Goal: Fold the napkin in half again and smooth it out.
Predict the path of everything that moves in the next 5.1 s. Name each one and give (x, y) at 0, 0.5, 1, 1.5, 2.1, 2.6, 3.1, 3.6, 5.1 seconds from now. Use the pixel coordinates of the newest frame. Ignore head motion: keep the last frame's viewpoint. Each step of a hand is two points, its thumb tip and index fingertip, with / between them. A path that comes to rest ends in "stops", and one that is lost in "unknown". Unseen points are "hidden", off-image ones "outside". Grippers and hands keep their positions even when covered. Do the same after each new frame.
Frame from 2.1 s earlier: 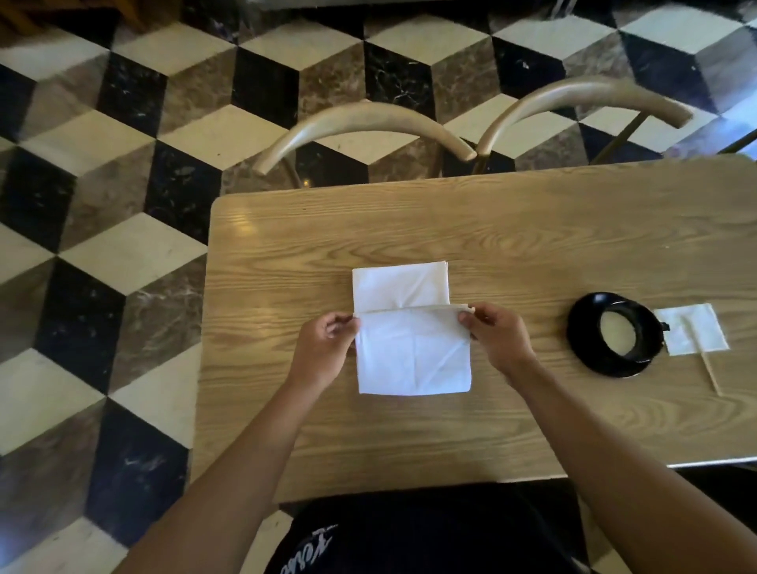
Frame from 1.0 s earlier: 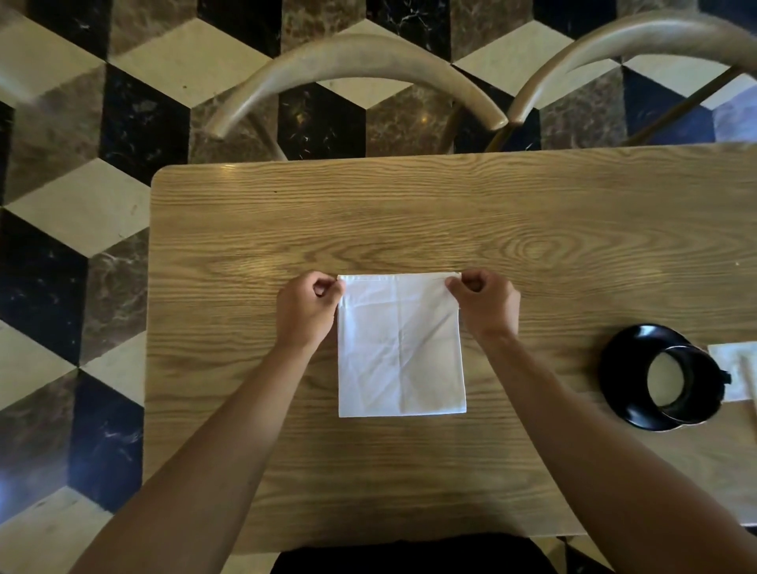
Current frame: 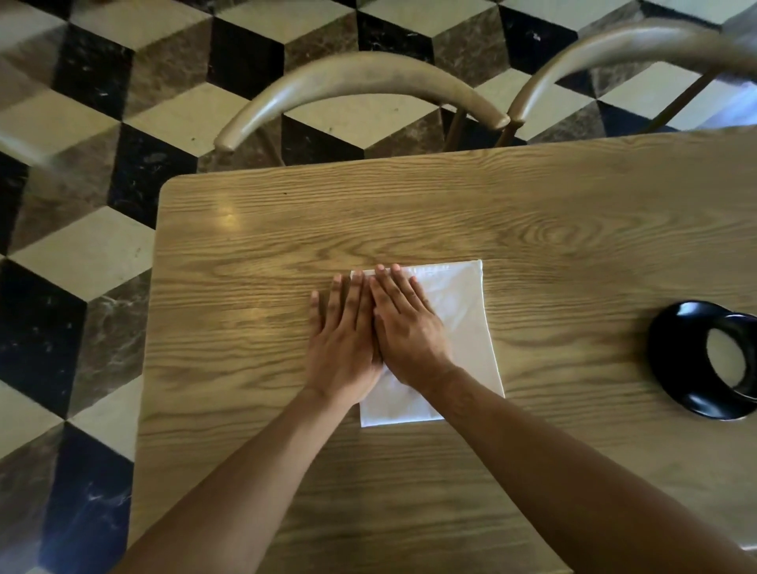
left hand: (381, 335)/(361, 286) (376, 318)/(360, 282) (380, 324)/(360, 278) (377, 324)/(360, 280) (384, 353)/(362, 301) (386, 404)/(376, 347) (384, 395)/(362, 346) (385, 397)/(364, 345) (387, 342)/(372, 298)
right hand: (381, 308)/(378, 279) (384, 310)/(391, 269) (402, 313)/(419, 263) (428, 309)/(446, 258) (415, 328)/(429, 282) (356, 380)/(373, 326) (405, 380)/(423, 324) (444, 369)/(468, 316) (404, 323)/(417, 278)

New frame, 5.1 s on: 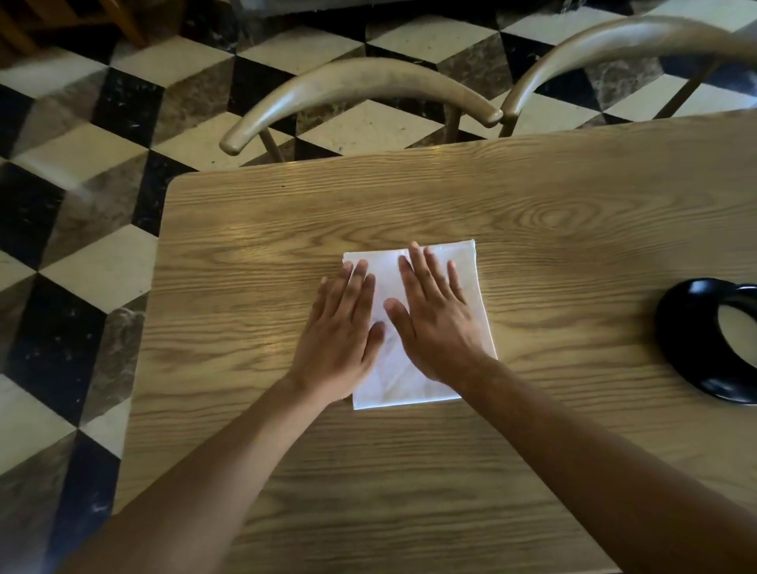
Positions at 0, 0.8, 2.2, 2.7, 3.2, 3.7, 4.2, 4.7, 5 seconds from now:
left hand: (379, 323)/(365, 280) (372, 311)/(353, 266) (351, 414)/(358, 381) (362, 411)/(360, 361) (446, 373)/(432, 319) (415, 343)/(390, 291) (467, 291)/(458, 254) (379, 284)/(357, 245) (387, 398)/(376, 333)
right hand: (393, 299)/(408, 257) (427, 275)/(446, 230) (481, 392)/(481, 333) (487, 387)/(485, 343) (484, 389)/(484, 340) (483, 386)/(480, 340) (480, 336)/(486, 293) (478, 339)/(486, 294) (465, 360)/(473, 311)

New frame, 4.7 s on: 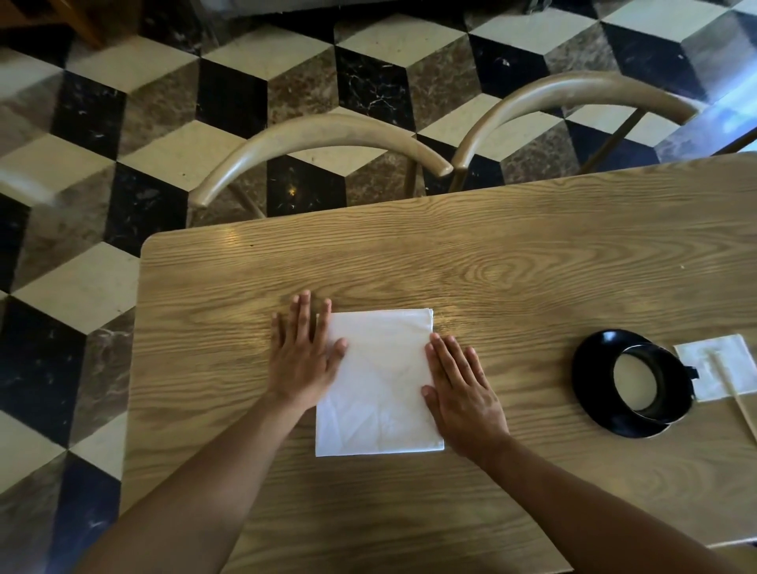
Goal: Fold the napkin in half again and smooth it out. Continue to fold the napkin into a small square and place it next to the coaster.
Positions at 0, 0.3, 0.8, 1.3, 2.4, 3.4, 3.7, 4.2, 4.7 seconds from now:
white cloth napkin: (377, 381) (377, 382) (377, 381) (372, 387) (370, 361) (373, 347) stops
left hand: (342, 341)/(322, 302) (349, 447)/(339, 387) (317, 445)/(325, 427) (336, 429)/(332, 410) (314, 379)/(307, 398) (317, 330)/(312, 340) (316, 329)/(303, 347) (404, 367)/(389, 325) (416, 372)/(384, 314)
right hand: (427, 387)/(435, 346) (414, 410)/(424, 363) (431, 446)/(424, 421) (426, 423)/(424, 404) (425, 378)/(438, 371) (426, 323)/(432, 332) (426, 321)/(433, 330) (417, 337)/(413, 309) (420, 340)/(416, 307)

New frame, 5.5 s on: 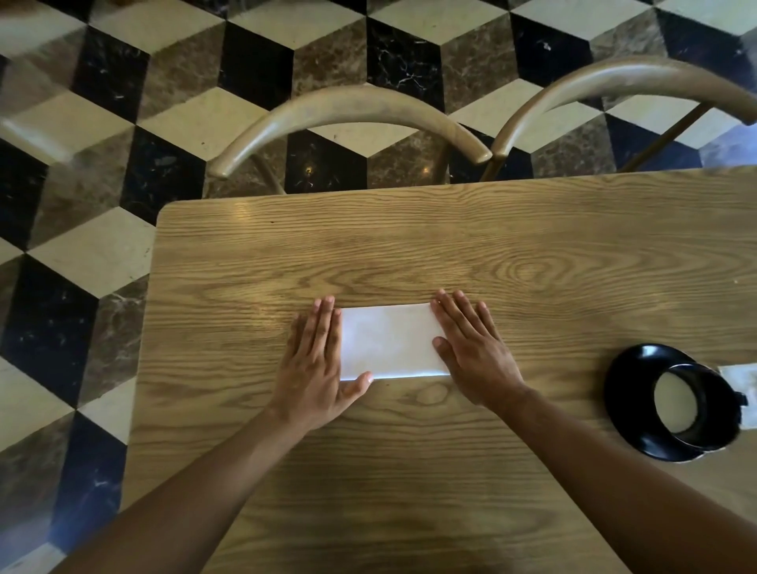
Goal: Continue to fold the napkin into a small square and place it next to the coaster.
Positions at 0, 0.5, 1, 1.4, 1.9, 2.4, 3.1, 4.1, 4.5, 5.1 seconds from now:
white cloth napkin: (389, 342) (390, 341) (393, 342) (394, 358) (366, 395) (369, 413) (378, 403) (378, 382) (375, 385) (372, 386)
left hand: (368, 369)/(332, 310) (357, 386)/(338, 334) (349, 337)/(343, 307) (343, 358)/(344, 335) (329, 425)/(319, 412) (312, 448)/(320, 420) (357, 442)/(354, 422) (346, 363)/(333, 395) (347, 363)/(335, 392) (354, 375)/(336, 348)
right hand: (439, 338)/(437, 300) (440, 369)/(445, 327) (453, 384)/(457, 372) (404, 387)/(410, 381) (407, 443)/(412, 406) (398, 468)/(390, 443) (407, 444)/(401, 427) (409, 358)/(422, 386) (405, 361)/(418, 391) (409, 362)/(416, 347)

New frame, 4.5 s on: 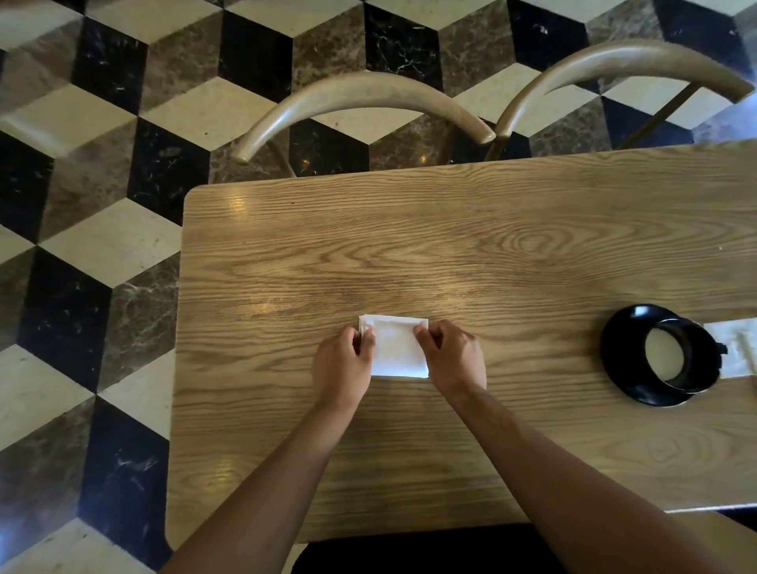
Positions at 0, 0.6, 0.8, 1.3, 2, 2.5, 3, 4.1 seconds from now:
white cloth napkin: (395, 347) (394, 347) (394, 348) (390, 347) (391, 345) (393, 347) (393, 368) (528, 392)
left hand: (369, 327)/(359, 354) (377, 337)/(360, 313) (392, 352)/(378, 309) (387, 353)/(373, 309) (390, 353)/(375, 309) (352, 347)/(336, 329) (364, 365)/(358, 372) (499, 395)/(497, 391)
right hand: (422, 324)/(435, 351) (426, 323)/(432, 311) (410, 337)/(413, 308) (402, 346)/(412, 309) (400, 346)/(413, 307) (432, 351)/(445, 331) (431, 367)/(426, 380) (565, 397)/(550, 391)

